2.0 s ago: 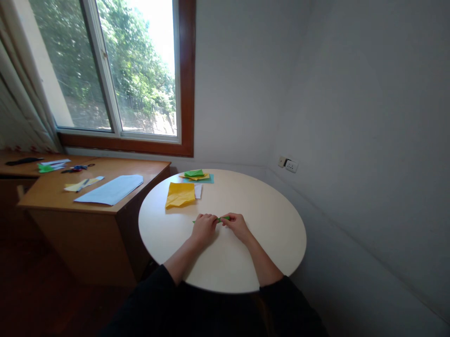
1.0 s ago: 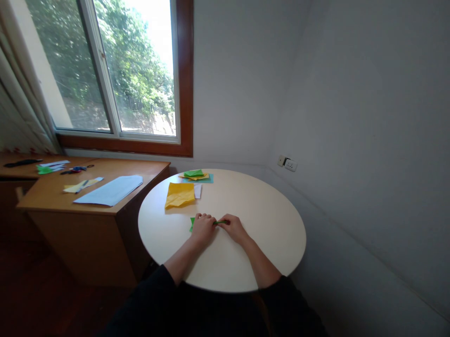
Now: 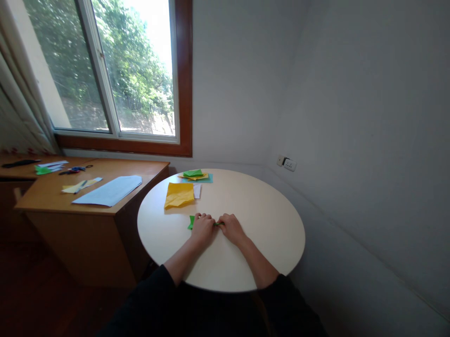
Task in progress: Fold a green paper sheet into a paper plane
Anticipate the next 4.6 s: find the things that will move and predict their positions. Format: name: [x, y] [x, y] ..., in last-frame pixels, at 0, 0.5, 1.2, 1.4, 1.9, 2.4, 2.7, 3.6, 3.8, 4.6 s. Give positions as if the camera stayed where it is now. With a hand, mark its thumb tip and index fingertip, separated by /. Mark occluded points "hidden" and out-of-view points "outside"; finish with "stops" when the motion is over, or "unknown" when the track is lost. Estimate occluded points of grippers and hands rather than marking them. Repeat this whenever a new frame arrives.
green paper plane: [216, 224] [216, 221] [219, 213] [219, 212] [222, 209] [232, 196] [210, 204] [209, 211] [209, 211] [211, 206]
left hand: [216, 223]/[215, 226] [214, 222]/[214, 224] [213, 217]/[210, 221] [213, 217]/[211, 221] [212, 218]/[211, 222] [215, 218]/[216, 220] [220, 216]/[220, 216] [205, 204]/[204, 208] [198, 201]/[199, 206] [221, 216]/[220, 222]
right hand: [219, 224]/[217, 226] [219, 221]/[219, 224] [227, 214]/[227, 216] [229, 213]/[229, 216] [235, 211]/[236, 216] [236, 207]/[237, 215] [220, 216]/[223, 221] [216, 223]/[221, 227] stops

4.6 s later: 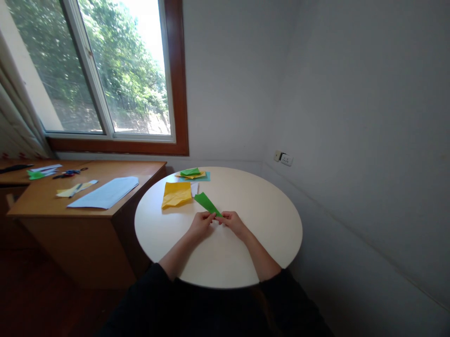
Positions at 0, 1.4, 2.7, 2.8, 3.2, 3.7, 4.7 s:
green paper plane: [207, 204] [205, 211] [204, 206] [204, 206] [204, 210] [209, 207] [218, 209]
left hand: [218, 213]/[217, 220] [193, 200]/[191, 204] [204, 211]/[203, 202] [205, 213]/[203, 203] [207, 217]/[206, 204] [207, 213]/[205, 206] [218, 211]/[219, 211]
right hand: [215, 218]/[218, 223] [213, 225]/[216, 228] [214, 218]/[213, 211] [215, 218]/[213, 212] [217, 216]/[215, 214] [222, 214]/[219, 211] [227, 212]/[224, 211]

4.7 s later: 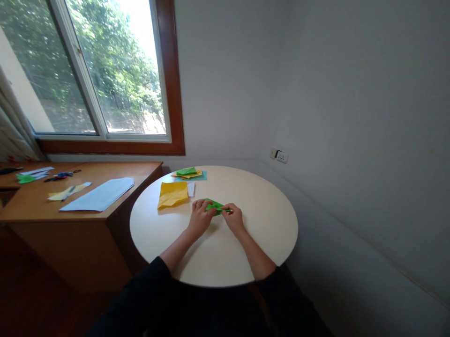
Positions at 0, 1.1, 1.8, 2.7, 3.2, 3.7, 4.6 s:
green paper plane: [215, 208] [215, 205] [218, 213] [217, 212] [219, 211] [219, 211] [225, 199]
left hand: [215, 210]/[216, 210] [189, 204]/[188, 207] [192, 212]/[193, 214] [192, 212]/[193, 214] [192, 212]/[193, 214] [192, 212]/[193, 215] [218, 200]/[220, 200]
right hand: [224, 211]/[221, 210] [232, 206]/[229, 207] [232, 208]/[229, 206] [228, 216]/[226, 216] [227, 216]/[227, 215] [232, 209]/[230, 207] [245, 201]/[241, 196]

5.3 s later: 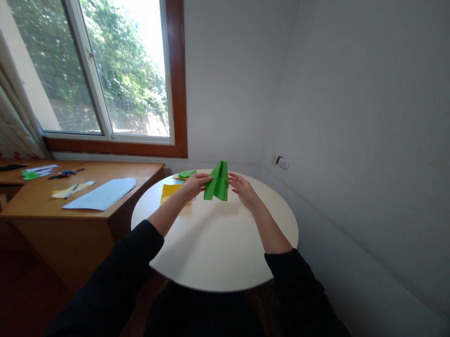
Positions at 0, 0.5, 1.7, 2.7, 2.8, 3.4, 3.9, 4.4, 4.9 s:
green paper plane: [219, 183] [219, 185] [221, 190] [221, 197] [221, 197] [221, 198] [219, 201] [219, 201] [215, 202]
left hand: [214, 178]/[212, 178] [216, 180]/[213, 180] [223, 186]/[221, 187] [224, 191]/[221, 195] unknown
right hand: [229, 180]/[228, 174] [227, 182]/[227, 175] [220, 184]/[222, 179] [224, 190]/[222, 189] [224, 190]/[222, 189] [223, 193]/[222, 192] [216, 196]/[224, 194] [212, 197]/[214, 200] [208, 204]/[211, 203]

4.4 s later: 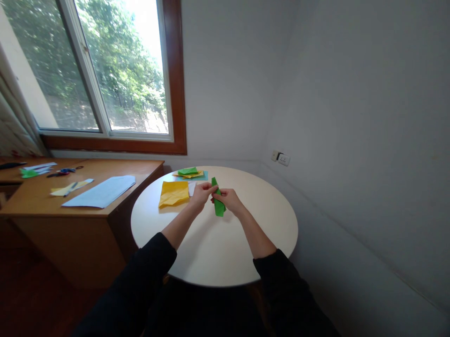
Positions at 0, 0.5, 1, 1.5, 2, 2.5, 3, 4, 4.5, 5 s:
green paper plane: [218, 198] [215, 199] [214, 198] [213, 195] [213, 192] [212, 192] [212, 192] [229, 204] [230, 209] [230, 209]
left hand: [220, 186]/[215, 191] [216, 183]/[214, 187] [215, 187]/[213, 191] [215, 193]/[212, 195] [216, 198]/[214, 199] [216, 198]/[213, 198] [216, 197]/[214, 198] [207, 210]/[204, 206] stops
right hand: [211, 194]/[214, 197] [207, 201]/[210, 201] [208, 203]/[210, 204] [208, 206]/[210, 205] [208, 208]/[210, 205] [208, 207]/[210, 205] [208, 206]/[210, 205] [237, 219]/[234, 203] [242, 209]/[245, 183] [240, 205]/[241, 202]

